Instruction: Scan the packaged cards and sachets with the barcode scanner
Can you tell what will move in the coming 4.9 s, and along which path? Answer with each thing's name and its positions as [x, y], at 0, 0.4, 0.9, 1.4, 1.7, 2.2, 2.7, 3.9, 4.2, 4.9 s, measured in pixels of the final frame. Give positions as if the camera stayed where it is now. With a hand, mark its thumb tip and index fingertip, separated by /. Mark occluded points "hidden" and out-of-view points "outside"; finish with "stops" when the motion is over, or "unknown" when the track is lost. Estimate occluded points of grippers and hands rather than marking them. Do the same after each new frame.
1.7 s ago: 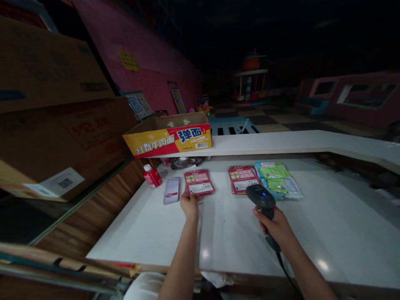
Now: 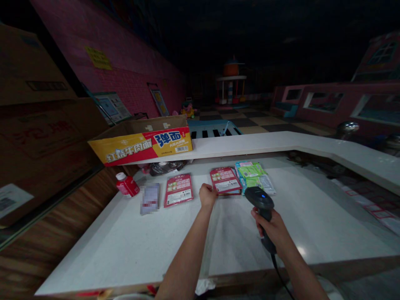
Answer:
black barcode scanner: [262, 206] [262, 207] [258, 206] [248, 204] [246, 205] [247, 205] [251, 206] [243, 207] [242, 208] [258, 205]
red packaged card: [224, 181] [222, 182] [213, 174] [211, 174] [210, 174] [210, 173] [207, 174] [179, 191] stops
left hand: [216, 190]/[212, 188] [216, 191]/[210, 192] [208, 189]/[205, 187] [205, 188]/[203, 187] [205, 189]/[204, 188] [204, 188]/[203, 187] [202, 191]/[200, 189] [189, 203]/[188, 196] [186, 202]/[184, 197] [213, 191]/[212, 189]
right hand: [251, 211]/[254, 212] [251, 212]/[253, 212] [248, 212]/[250, 213] [238, 210]/[242, 210] [236, 211]/[239, 213] [237, 211]/[240, 213] [241, 213]/[244, 214] [234, 216]/[236, 217] [233, 216]/[236, 216] [247, 210]/[249, 212]

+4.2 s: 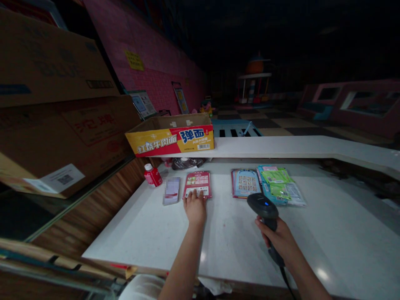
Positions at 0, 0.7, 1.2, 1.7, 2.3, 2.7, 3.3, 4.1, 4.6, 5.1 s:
black barcode scanner: [266, 212] [285, 213] [288, 213] [284, 214] [275, 214] [268, 213] [269, 213] [260, 207] [258, 204] [258, 203]
light blue packaged card: [246, 182] [246, 182] [249, 181] [247, 181] [234, 169] stops
left hand: [205, 197]/[203, 192] [232, 190]/[232, 188] [238, 189]/[231, 187] [237, 192]/[230, 190] [228, 185]/[223, 185] stops
right hand: [256, 219]/[258, 220] [273, 217]/[274, 218] [276, 217]/[277, 219] [272, 217]/[273, 219] [264, 219]/[267, 219] [258, 218]/[261, 221] [258, 219]/[262, 223] [250, 211]/[254, 213] [248, 207]/[252, 211] [247, 206]/[252, 210]

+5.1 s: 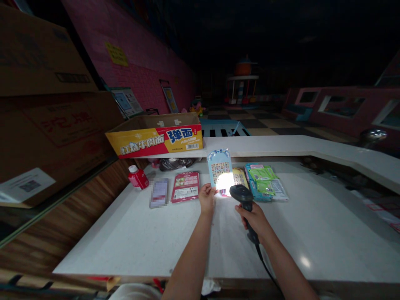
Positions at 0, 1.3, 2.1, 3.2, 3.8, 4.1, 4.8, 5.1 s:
black barcode scanner: [245, 202] [260, 210] [251, 211] [271, 207] [267, 207] [264, 208] [246, 201] [248, 202]
light blue packaged card: [221, 170] [211, 172] [190, 187] [186, 186] stops
yellow packaged card: [239, 178] [239, 178] [239, 178] [238, 178] [231, 182] [226, 173] [218, 171] [218, 170]
left hand: [216, 187]/[213, 186] [209, 188]/[205, 189] [200, 203]/[201, 194] [233, 187]/[221, 184] [223, 192]/[216, 192] [219, 189]/[214, 190] [212, 187]/[213, 186] [213, 188]/[212, 189]
right hand: [235, 205]/[240, 208] [249, 214]/[251, 214] [242, 218]/[244, 217] [259, 210]/[261, 212] [255, 212]/[256, 212] [252, 212]/[254, 212] [236, 209]/[241, 209] [239, 208]/[243, 209]

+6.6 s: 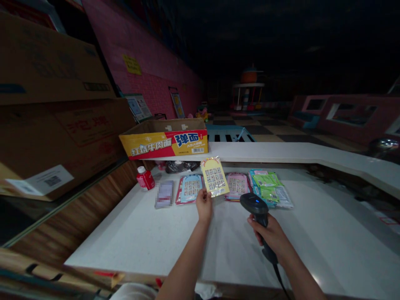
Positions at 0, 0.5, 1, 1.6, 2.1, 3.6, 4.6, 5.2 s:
black barcode scanner: [258, 212] [251, 215] [251, 216] [261, 213] [271, 214] [252, 208] [250, 205] [256, 208]
yellow packaged card: [214, 177] [194, 190] [191, 188] stops
pink packaged card: [237, 185] [237, 185] [237, 185] [237, 185] [238, 184] [223, 173] stops
left hand: [210, 192]/[209, 190] [182, 197]/[182, 193] [198, 203]/[200, 195] [210, 198]/[213, 192] [233, 194]/[225, 188] [217, 188]/[218, 187] stops
right hand: [248, 218]/[251, 219] [241, 224]/[244, 225] [242, 223]/[244, 225] [251, 220]/[253, 221] [261, 219]/[263, 221] [243, 212]/[246, 214] [240, 209]/[245, 212] [246, 213]/[250, 214]

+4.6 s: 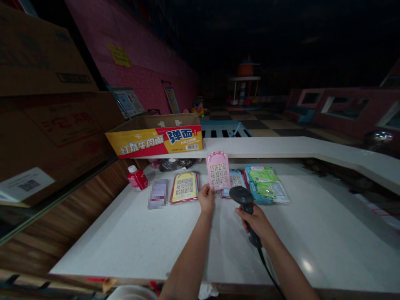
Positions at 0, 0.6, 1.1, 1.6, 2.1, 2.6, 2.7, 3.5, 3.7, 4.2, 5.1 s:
black barcode scanner: [246, 203] [252, 207] [248, 209] [247, 210] [251, 209] [270, 205] [272, 206] [265, 206] [263, 206] [250, 205] [247, 206]
pink packaged card: [218, 171] [219, 171] [186, 183] [184, 187] stops
light blue packaged card: [236, 180] [236, 180] [236, 180] [236, 180] [236, 180] [236, 183] [235, 183] [227, 181] [223, 176] [217, 171] [217, 171]
left hand: [213, 187]/[214, 186] [215, 186]/[215, 186] [179, 193]/[178, 189] [192, 202]/[195, 192] [194, 201]/[196, 192] [230, 190]/[222, 187] [232, 192]/[221, 187] [222, 192]/[215, 193] [217, 190]/[212, 192] [213, 185]/[212, 186] [212, 187]/[212, 188]
right hand: [235, 208]/[240, 211] [242, 211]/[246, 213] [238, 216]/[242, 216] [237, 217]/[240, 217] [241, 215]/[244, 215] [258, 208]/[261, 210] [259, 209]/[262, 211] [253, 210]/[256, 211] [251, 210]/[254, 212] [240, 210]/[244, 209] [237, 212]/[242, 214]

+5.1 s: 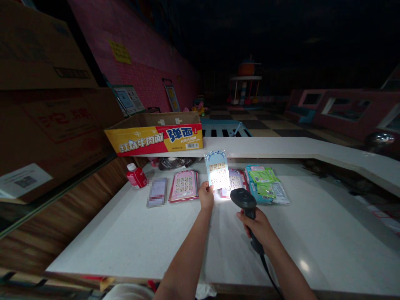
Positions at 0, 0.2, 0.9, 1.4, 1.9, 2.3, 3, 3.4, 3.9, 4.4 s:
black barcode scanner: [247, 206] [244, 204] [245, 201] [259, 208] [248, 208] [248, 209] [251, 210] [265, 208] [268, 210] [265, 210]
light blue packaged card: [217, 170] [217, 170] [217, 171] [218, 171] [187, 183] [184, 188] [182, 187] stops
left hand: [212, 186]/[212, 188] [212, 186]/[212, 188] [213, 186]/[212, 187] [214, 186]/[214, 187] [178, 192]/[176, 185] [178, 198]/[178, 191] [194, 199]/[192, 190] [220, 192]/[220, 187] [226, 191]/[216, 185] [217, 190]/[214, 191]
right hand: [237, 212]/[242, 214] [235, 209]/[239, 212] [235, 206]/[239, 208] [247, 212]/[251, 213] [239, 215]/[242, 217] [238, 215]/[241, 217] [241, 215]/[244, 216] [254, 213]/[256, 214] stops

